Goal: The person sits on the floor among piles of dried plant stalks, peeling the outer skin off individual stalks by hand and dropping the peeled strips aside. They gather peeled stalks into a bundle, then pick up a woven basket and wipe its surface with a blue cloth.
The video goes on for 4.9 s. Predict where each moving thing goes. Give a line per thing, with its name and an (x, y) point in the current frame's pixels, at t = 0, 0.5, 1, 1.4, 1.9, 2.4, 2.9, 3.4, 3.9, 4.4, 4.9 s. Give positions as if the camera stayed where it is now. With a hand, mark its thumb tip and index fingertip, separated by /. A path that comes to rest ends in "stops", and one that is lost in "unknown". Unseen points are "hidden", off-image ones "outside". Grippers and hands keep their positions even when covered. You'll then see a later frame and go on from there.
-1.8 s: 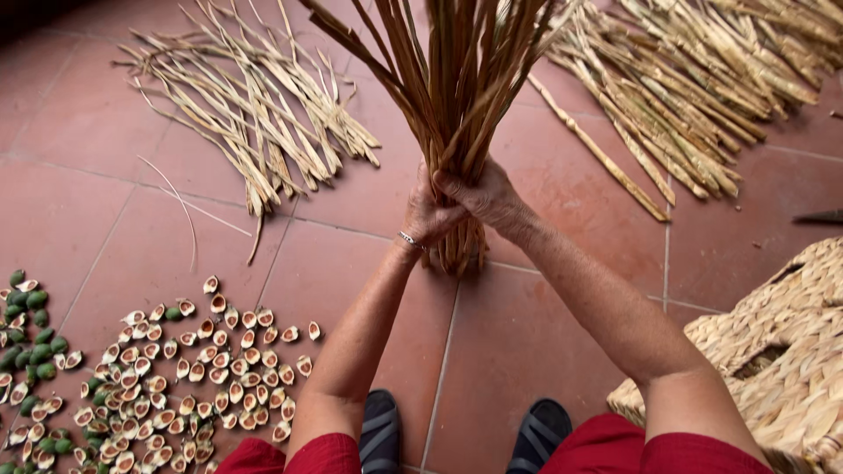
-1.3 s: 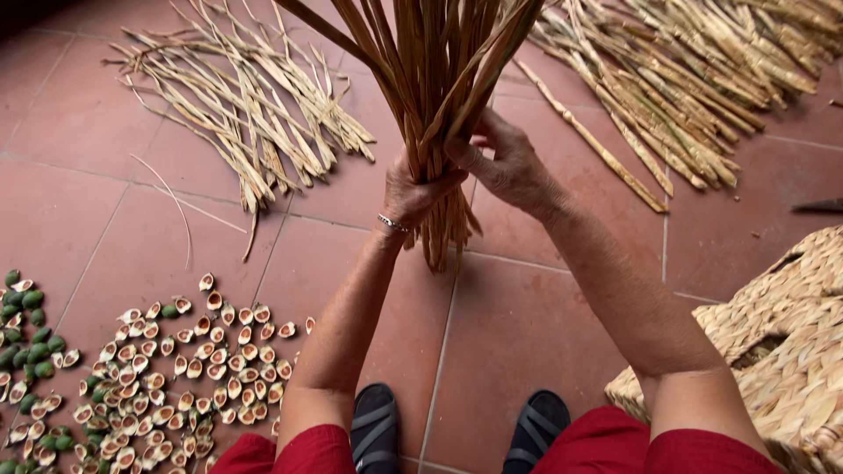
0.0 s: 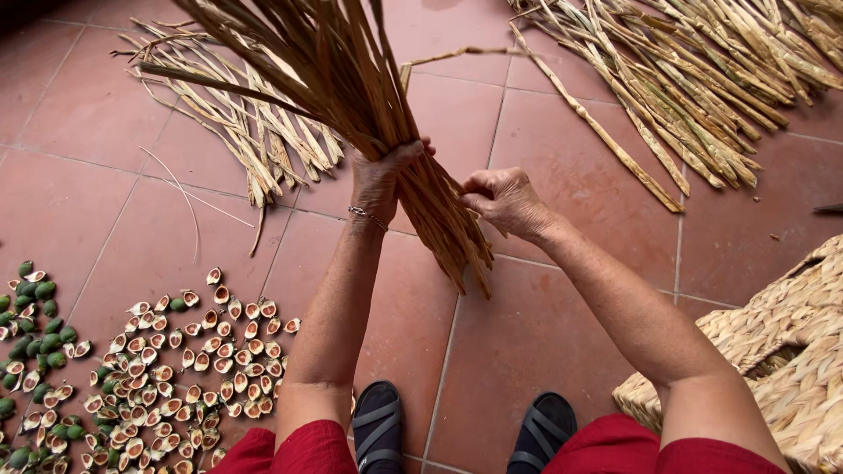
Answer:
bundle of dried stalks: (375, 125) (341, 139) (357, 130) (454, 155) (512, 221) (481, 199) (430, 153) outside (405, 52) (410, 57) (398, 64)
left hand: (419, 145)/(411, 132) (386, 152)/(379, 140) (402, 135)/(398, 133) (460, 144)/(444, 136) (501, 300)/(501, 264) (500, 285)/(490, 266) (419, 241)/(419, 217) outside (440, 85)/(415, 93) (414, 70)/(389, 92) (384, 83)/(380, 97)
right hand: (461, 200)/(462, 190) (479, 248)/(484, 247) (422, 262)/(452, 159) (454, 218)/(457, 188) (493, 230)/(490, 229) (491, 198)/(474, 207) (493, 191)/(503, 174) (482, 184)/(508, 157) (490, 203)/(515, 176) stops

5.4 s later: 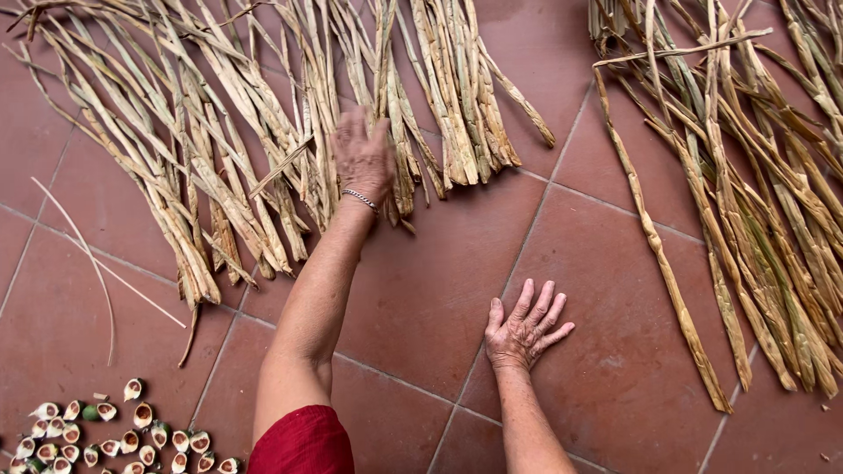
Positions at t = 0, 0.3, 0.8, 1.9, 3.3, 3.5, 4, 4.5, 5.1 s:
bundle of dried stalks: (395, 92) (410, 84) (371, 99) stops
left hand: (392, 151)/(376, 105) (479, 173)/(481, 127) (432, 368)/(433, 319) (438, 320)/(443, 290) (262, 225)/(251, 218) (236, 253)/(201, 228) (205, 251)/(192, 235) (237, 230)/(229, 223) (308, 202)/(296, 190)
right hand: (493, 294)/(534, 271) (492, 299)/(533, 275) (484, 309)/(526, 287) (722, 296)/(733, 291) (482, 358)/(497, 295) stops

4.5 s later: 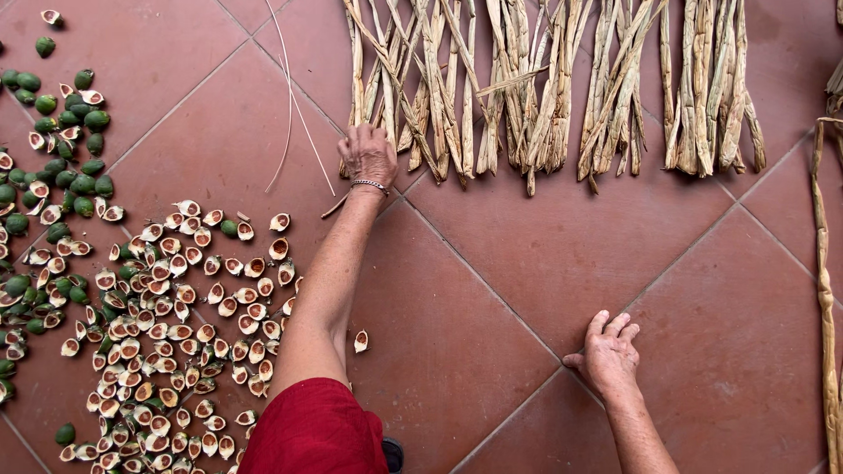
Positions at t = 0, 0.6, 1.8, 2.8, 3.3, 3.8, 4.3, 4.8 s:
single dried stalk: hidden (464, 68) (560, 284) (566, 387) (593, 437) (598, 465) outside outside
left hand: (393, 142)/(389, 132) (471, 145)/(465, 129) (558, 334)/(568, 322) (534, 362)/(520, 360) (578, 462)/(596, 435) (593, 470)/(578, 473) outside outside
right hand: (566, 362)/(606, 310) (566, 362)/(607, 311) (616, 358)/(619, 330) (648, 436)/(649, 429) (635, 473)/(633, 444) outside outside outside

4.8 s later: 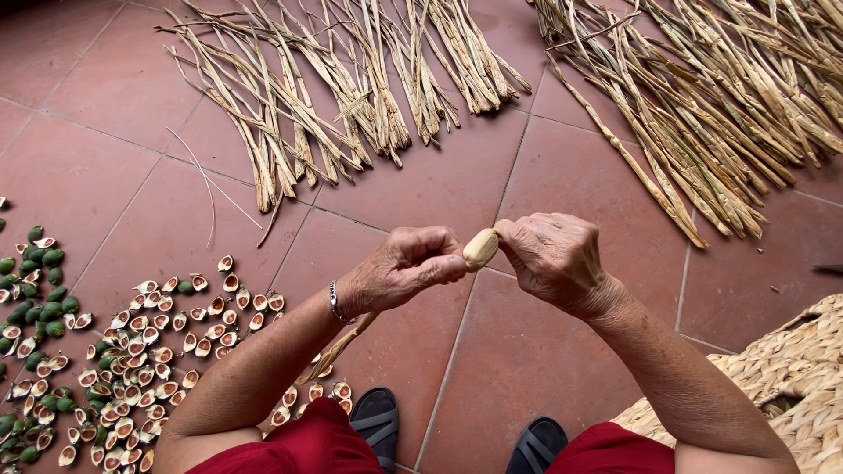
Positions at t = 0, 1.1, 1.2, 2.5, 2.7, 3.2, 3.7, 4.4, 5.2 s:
single dried stalk: (472, 255) (471, 243) (463, 233) (427, 225) (431, 241) (434, 234) (431, 229) (423, 263) (461, 258)
left hand: (459, 260)/(458, 266) (475, 249)/(470, 235) (472, 233)/(465, 227) (396, 219)/(411, 199) (419, 237)/(414, 243) (424, 236)/(421, 225) (432, 237)/(432, 245) (450, 273)/(450, 255) (465, 255)/(462, 242)
right hand: (492, 238)/(499, 229) (470, 246)/(483, 235) (467, 244)/(475, 235) (480, 251)/(470, 241) (489, 232)/(487, 228) (481, 242)/(477, 233) (474, 238)/(478, 218) (469, 255)/(471, 244) (463, 254)/(469, 246)

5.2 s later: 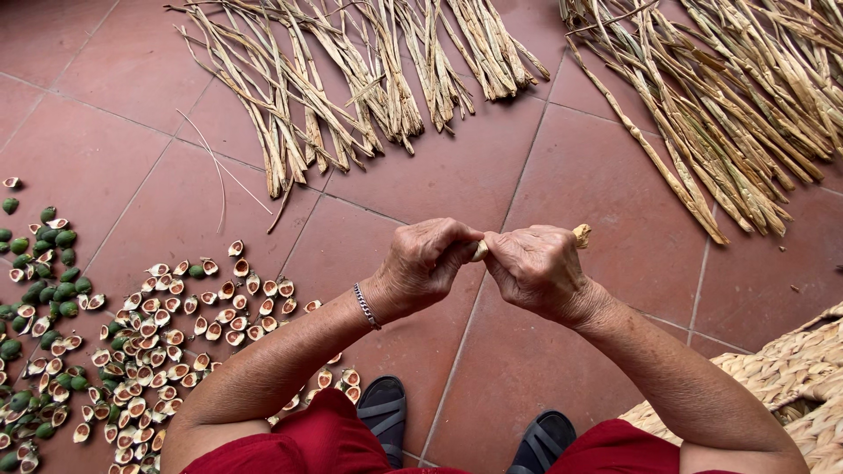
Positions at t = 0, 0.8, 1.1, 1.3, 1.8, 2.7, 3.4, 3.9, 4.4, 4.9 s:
bundle of dried stalks: (429, 53) (429, 53) (429, 53) (429, 53) (429, 53) (429, 53) (429, 53) (429, 53) (440, 72) (440, 101)
single dried stalk: (477, 250) (403, 196) (395, 193) (403, 215) (374, 226) (336, 151) (328, 66) (320, 61) stops
left hand: (482, 248)/(479, 234) (389, 193)/(383, 191) (337, 184)/(346, 181) (337, 207)/(336, 210) (341, 221)/(336, 215) (390, 254)/(366, 210) (324, 84)/(300, 65) (352, 174)/(345, 155) (442, 156)/(429, 127) (404, 143)/(397, 140)
right hand: (480, 247)/(487, 239) (533, 213)/(557, 215) (531, 223)/(544, 227) (546, 229)/(562, 237) (513, 235)/(511, 234) (500, 278)/(490, 244) (513, 312)/(499, 256) (517, 319)/(501, 261) stops

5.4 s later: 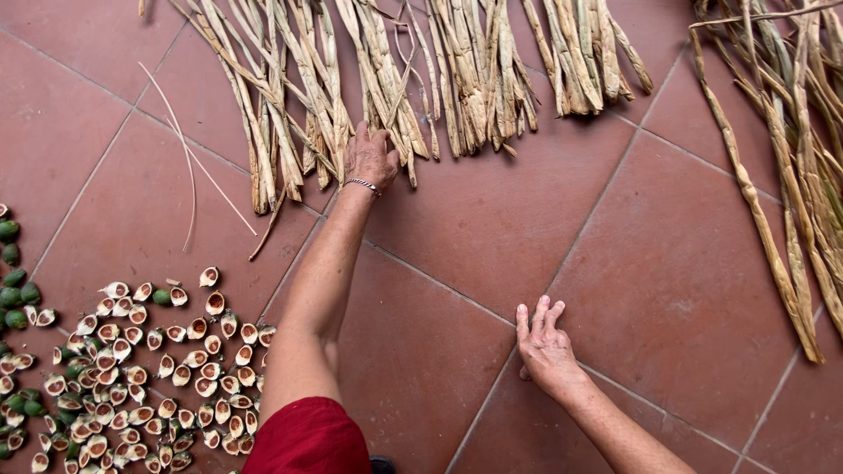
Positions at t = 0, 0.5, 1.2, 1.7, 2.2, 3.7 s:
left hand: (396, 152)/(387, 127) (420, 350)/(423, 334) (454, 395)/(463, 378) (434, 381)/(440, 367) outside outside
right hand: (530, 374)/(525, 306) (517, 360)/(520, 297) unknown

